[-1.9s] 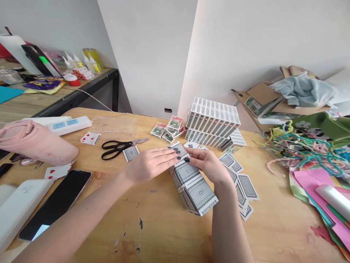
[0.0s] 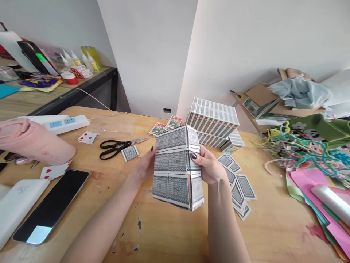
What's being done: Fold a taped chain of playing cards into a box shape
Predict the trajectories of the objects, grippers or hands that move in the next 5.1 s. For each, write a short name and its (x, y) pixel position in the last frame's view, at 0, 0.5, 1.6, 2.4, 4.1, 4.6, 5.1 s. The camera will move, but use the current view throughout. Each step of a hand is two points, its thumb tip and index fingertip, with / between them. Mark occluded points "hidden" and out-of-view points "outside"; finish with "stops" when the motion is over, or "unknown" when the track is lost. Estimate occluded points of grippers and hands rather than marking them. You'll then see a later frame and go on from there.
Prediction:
box made of taped playing cards: (178, 167) (170, 165) (169, 162) (176, 162) hidden (173, 157) (173, 159)
left hand: (161, 147)/(169, 152) (161, 150)/(168, 148) (162, 152)/(169, 149) (174, 156)/(162, 135) unknown
right hand: (191, 156)/(184, 148) (183, 164)/(178, 147) (179, 159)/(180, 149) (177, 153)/(178, 145) unknown

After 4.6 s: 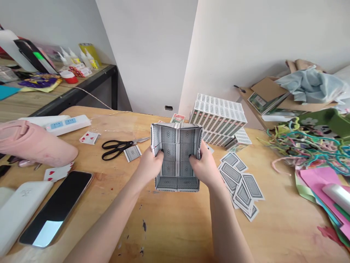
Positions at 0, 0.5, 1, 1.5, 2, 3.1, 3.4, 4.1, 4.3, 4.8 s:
box made of taped playing cards: (177, 157) (177, 160) (175, 175) (179, 179) (178, 180) (188, 164) (186, 174) (187, 178) stops
left hand: (162, 151)/(167, 150) (162, 150)/(161, 149) (165, 156)/(168, 159) (164, 161)/(165, 165) (169, 159)/(173, 160) (193, 195)/(182, 163) (184, 165)/(173, 170) (184, 169)/(177, 181) (183, 167)/(171, 181) (183, 169)/(176, 180)
right hand: (193, 159)/(186, 141) (183, 157)/(183, 146) (193, 160)/(193, 140) (196, 160)/(190, 149) (190, 158)/(186, 156) (190, 149)/(190, 148) (182, 158)/(181, 159) (178, 161)/(177, 159) (182, 161)/(182, 160) unknown

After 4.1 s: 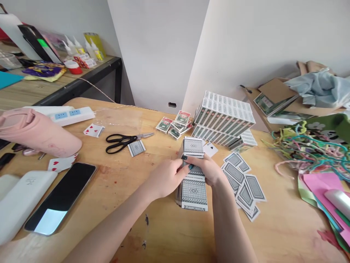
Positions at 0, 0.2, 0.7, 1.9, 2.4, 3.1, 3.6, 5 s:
box made of taped playing cards: (192, 175) (194, 176) (194, 176) (196, 180) (197, 185) (199, 201) (179, 162) (176, 171)
left hand: (190, 167)/(182, 178) (189, 164)/(177, 178) (188, 167)/(181, 177) (190, 148)/(186, 158) (188, 149)/(186, 142) (187, 157)/(188, 149) (165, 137)/(168, 144) (172, 151)/(169, 153)

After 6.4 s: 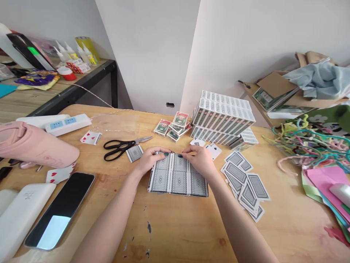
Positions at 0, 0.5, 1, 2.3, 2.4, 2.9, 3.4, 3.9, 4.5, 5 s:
box made of taped playing cards: (178, 175) (178, 180) (179, 174) (174, 185) (172, 188) (174, 196) (173, 182) (171, 179) (167, 182) (168, 188)
single playing card with patterned back: (236, 172) (236, 172) (236, 172) (236, 172) (236, 172) (232, 172) (226, 170) (217, 159) (209, 164) (214, 173)
left hand: (167, 156)/(170, 154) (160, 150)/(165, 157) (160, 161)/(161, 157) (176, 175)/(169, 165) (173, 172)/(166, 166) (162, 163)/(167, 175) (168, 165)/(165, 157) (181, 150)/(176, 145) (168, 134)/(175, 140) (174, 141)/(175, 145)
right hand: (184, 154)/(183, 156) (211, 180)/(205, 185) (195, 177)/(194, 162) (198, 167)/(189, 166) (205, 157)/(204, 155) (228, 173)/(233, 168) (224, 163)/(228, 169) (211, 159)/(210, 161) (199, 165)/(201, 162) (205, 170)/(206, 174)

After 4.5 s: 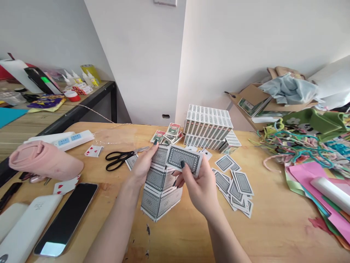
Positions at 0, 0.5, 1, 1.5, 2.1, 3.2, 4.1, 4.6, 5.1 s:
box made of taped playing cards: (161, 183) (162, 187) (163, 186) (163, 186) (162, 186) (167, 187) (171, 187) (175, 185) (177, 185)
single playing card with patterned back: (184, 160) (187, 165) (192, 165) (190, 161) (186, 161) (183, 161) (183, 161) (188, 158) (188, 159)
left hand: (161, 143)/(167, 147) (165, 147)/(167, 151) (168, 148)/(165, 158) (168, 150)/(164, 161) (168, 149)/(167, 156) (172, 150)/(170, 157) (172, 151)/(171, 163) (170, 157)/(177, 152) (171, 159)/(173, 155)
right hand: (183, 164)/(185, 163) (187, 167)/(189, 171) (192, 167)/(197, 174) (192, 158)/(194, 167) (188, 159)/(189, 167) (185, 160)/(187, 167) (185, 158)/(187, 166) (190, 155)/(194, 165) (189, 157)/(193, 166)

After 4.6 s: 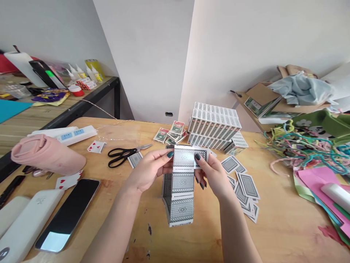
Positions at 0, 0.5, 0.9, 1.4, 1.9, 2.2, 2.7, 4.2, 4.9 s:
box made of taped playing cards: (180, 186) (181, 186) (179, 173) (179, 166) (181, 164) (182, 164) (178, 161) (175, 170) (173, 170)
right hand: (196, 155)/(200, 165) (196, 157)/(199, 166) (200, 156)/(197, 162) (199, 158)/(198, 163) (198, 157)/(199, 160) (201, 157)/(206, 164) (201, 156)/(204, 158) (195, 162)/(194, 172) (194, 163)/(196, 180)

